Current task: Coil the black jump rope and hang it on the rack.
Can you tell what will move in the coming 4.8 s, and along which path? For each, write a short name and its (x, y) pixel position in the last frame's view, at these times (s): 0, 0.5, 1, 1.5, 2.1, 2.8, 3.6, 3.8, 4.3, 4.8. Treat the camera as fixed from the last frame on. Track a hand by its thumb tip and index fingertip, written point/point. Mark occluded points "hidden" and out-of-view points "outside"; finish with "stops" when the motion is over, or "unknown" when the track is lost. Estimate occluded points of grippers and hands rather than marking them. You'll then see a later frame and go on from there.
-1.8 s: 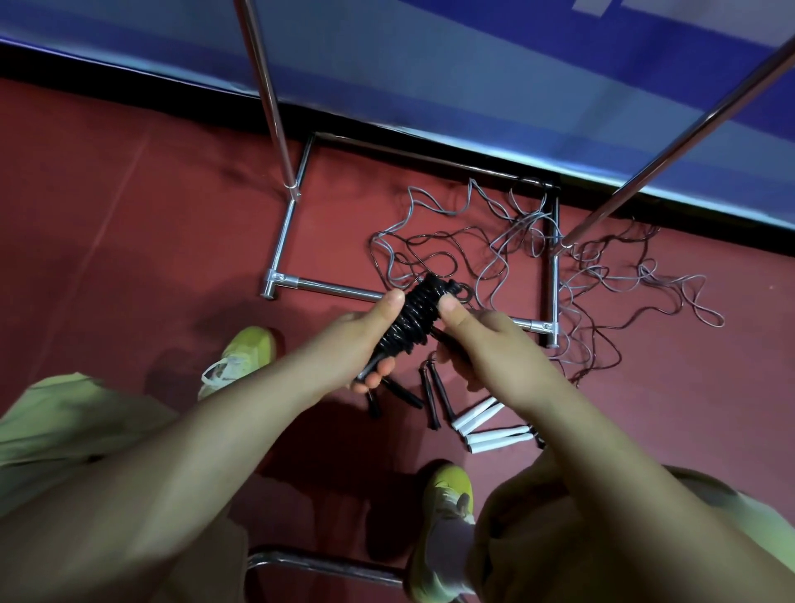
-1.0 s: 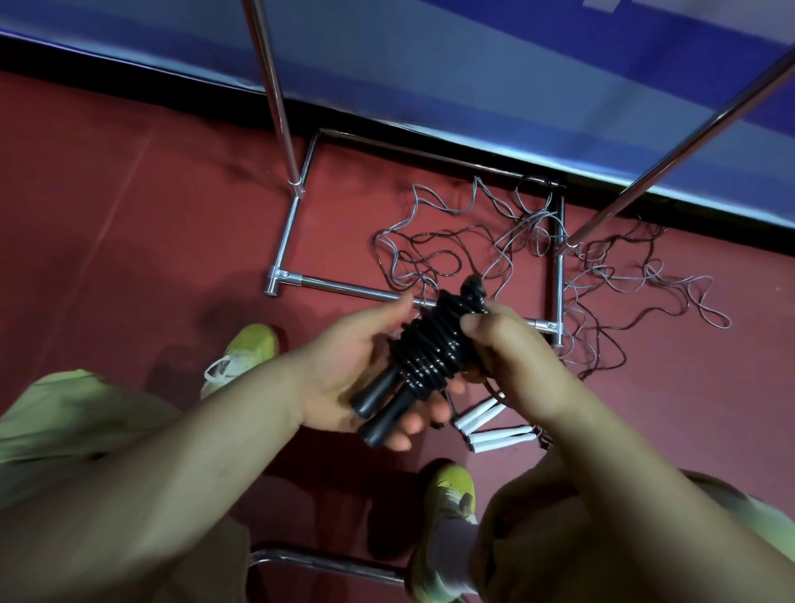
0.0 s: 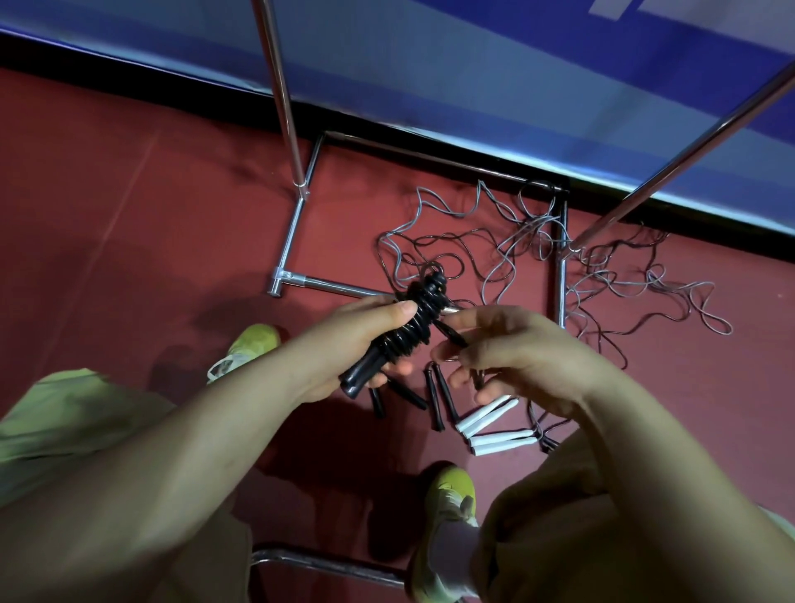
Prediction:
black jump rope with black cord: (400, 331) (393, 323) (401, 329) (413, 354) (415, 361) (413, 380) (422, 370) (428, 367) (419, 359) (413, 374)
left hand: (413, 308)/(422, 314) (407, 296)/(410, 311) (411, 301)/(420, 298) (440, 339)/(440, 340) (437, 337)/(450, 296) (437, 348)/(456, 309) (437, 340)/(456, 318) (450, 335)/(457, 315) (431, 333)/(446, 316) (437, 346)/(434, 330)
right hand: (452, 375)/(436, 341) (474, 316)/(473, 335) (460, 307)/(455, 292) (446, 318)/(453, 307) (453, 314)/(456, 323) (445, 330)/(458, 339) (457, 314)/(469, 319) (458, 304)/(468, 309) (453, 329)/(461, 313) (450, 313)/(444, 330)

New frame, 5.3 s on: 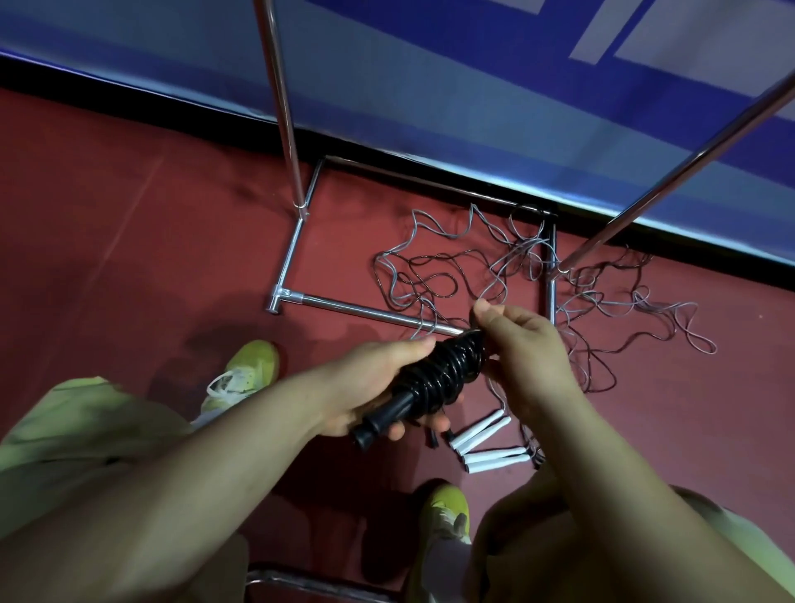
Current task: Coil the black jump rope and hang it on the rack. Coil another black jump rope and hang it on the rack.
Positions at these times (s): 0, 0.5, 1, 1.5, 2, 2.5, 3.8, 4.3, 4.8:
black jump rope with black cord: (429, 382) (423, 341) hidden hidden hidden hidden hidden hidden hidden
black-handled jump rope with gray cord: (401, 421) (401, 421) (401, 421) (401, 421) (401, 421) (401, 421) (401, 421) (353, 345) (369, 321)
left hand: (439, 338)/(461, 375) (427, 306)/(462, 329) unknown
right hand: (474, 301)/(479, 324) (481, 311)/(473, 261) unknown

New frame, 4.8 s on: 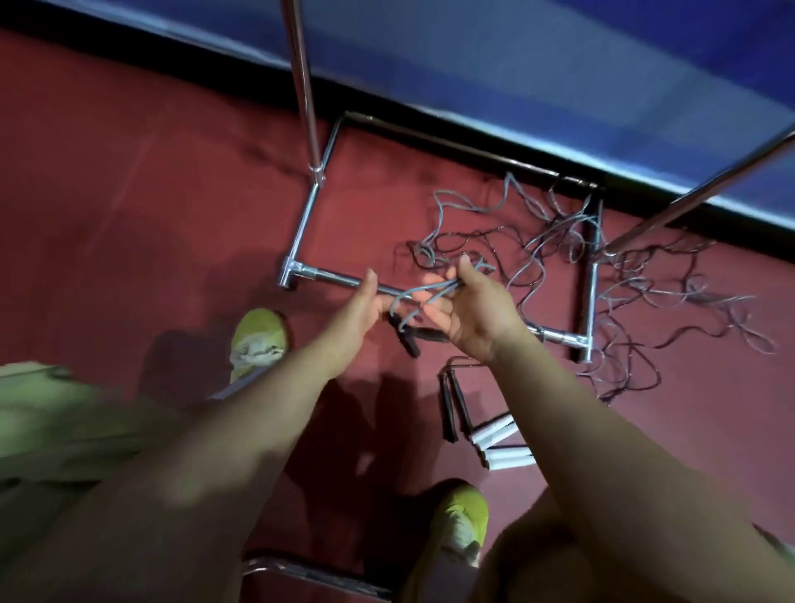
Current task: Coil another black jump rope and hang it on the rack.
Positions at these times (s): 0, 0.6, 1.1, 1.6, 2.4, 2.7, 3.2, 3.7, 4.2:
black-handled jump rope with gray cord: (412, 332) (421, 396) (397, 416) (403, 379) (434, 408) (389, 368) (376, 345) (398, 339) (399, 330)
left hand: (374, 262)/(418, 321) (482, 359)/(481, 390) (505, 385)/(481, 390) (482, 351)/(490, 369) (470, 449)/(507, 445) (475, 379)/(471, 368) (434, 350)/(438, 338) (442, 336)/(448, 338) (446, 267)/(424, 326)
right hand: (463, 258)/(450, 275) (588, 258)/(562, 320) (512, 264)/(472, 324) (533, 235)/(495, 343) (446, 345)/(474, 331) (481, 257)/(452, 310) (464, 303)/(447, 304) (461, 281)/(508, 324) (459, 276)/(482, 323)

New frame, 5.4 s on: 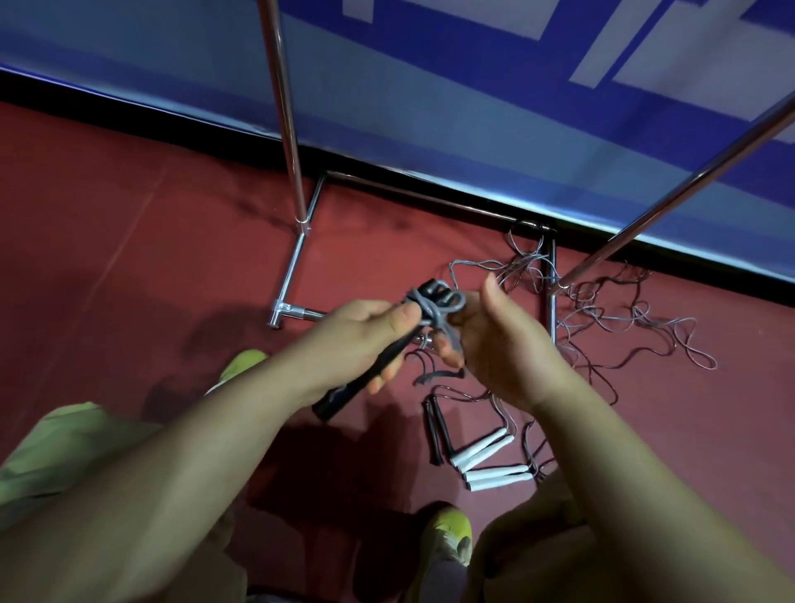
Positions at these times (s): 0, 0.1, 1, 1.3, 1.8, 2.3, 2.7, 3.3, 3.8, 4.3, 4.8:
black-handled jump rope with gray cord: (393, 346) (388, 344) (400, 349) (408, 338) (415, 357) (419, 347) (417, 339) (433, 346) (420, 343) (428, 331) (443, 348)
left hand: (421, 299)/(406, 345) (415, 296)/(399, 343) (423, 321)/(421, 369) (426, 340)/(401, 369) (435, 327)/(436, 380) (434, 336)/(434, 379) (422, 355)/(395, 372) unknown
right hand: (462, 277)/(422, 322) (432, 301)/(416, 332) (443, 298)/(444, 361) (438, 297)/(424, 365) (438, 302)/(450, 334) (443, 298)/(451, 347) (438, 303)/(426, 345) (467, 297)/(463, 334) (446, 296)/(453, 342) (441, 295)/(443, 341) (481, 308)/(451, 319)

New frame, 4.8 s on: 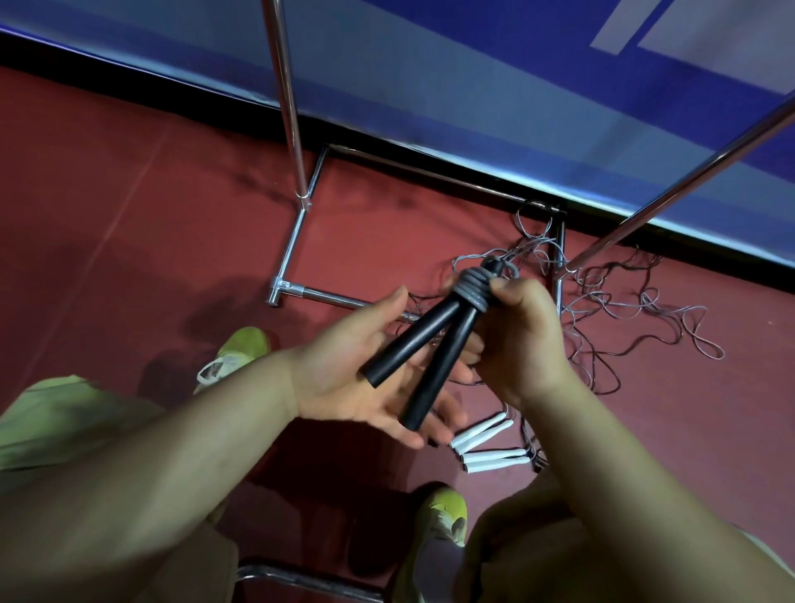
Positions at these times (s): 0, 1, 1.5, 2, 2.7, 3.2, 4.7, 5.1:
black-handled jump rope with gray cord: (442, 329) (434, 316) (428, 323) (421, 331) (432, 309) (422, 327) hidden (424, 316)
left hand: (413, 289)/(468, 389) (429, 330)/(399, 328) unknown
right hand: (485, 287)/(453, 298) (450, 276)/(455, 313) unknown

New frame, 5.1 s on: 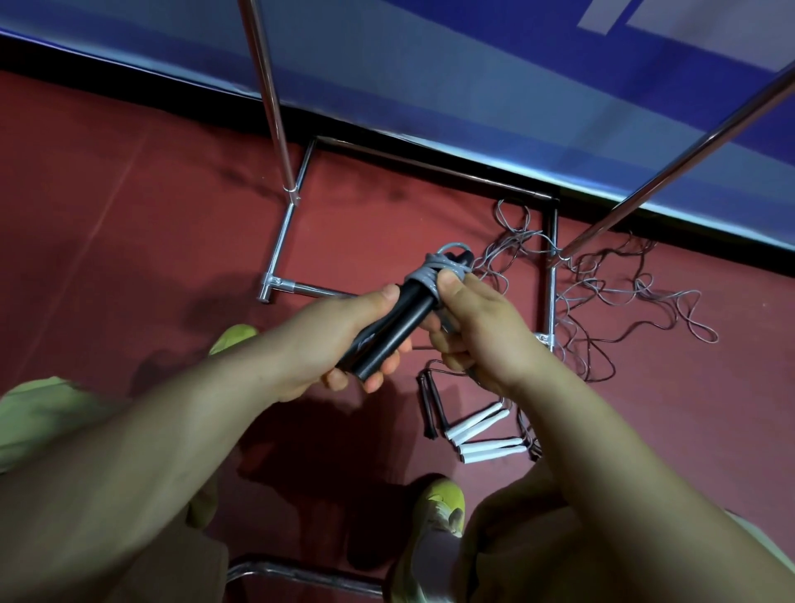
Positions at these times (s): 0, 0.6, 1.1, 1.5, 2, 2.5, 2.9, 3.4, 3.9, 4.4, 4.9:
black-handled jump rope with gray cord: (410, 308) (490, 252) (528, 275) (510, 296) (567, 298) (566, 299) (604, 304) (550, 307) (544, 300) (558, 302) (534, 305)
left hand: (402, 286)/(408, 353) (478, 255)/(442, 291) (522, 234)/(514, 371) (483, 249)/(484, 370) (545, 280)/(494, 336) (560, 343)/(516, 312) (598, 277)/(606, 367) (544, 298)/(532, 350) (532, 329)/(512, 316) (535, 274)/(559, 364) (509, 283)/(517, 352)
right hand: (437, 271)/(428, 293) (523, 239)/(478, 323) (550, 224)/(538, 287) (541, 252)/(545, 337) (585, 285)/(556, 367) (583, 270)/(564, 333) (616, 268)/(603, 313) (580, 278)/(569, 347) (548, 277)/(544, 325) (579, 288)/(546, 308) (555, 286)/(560, 333)

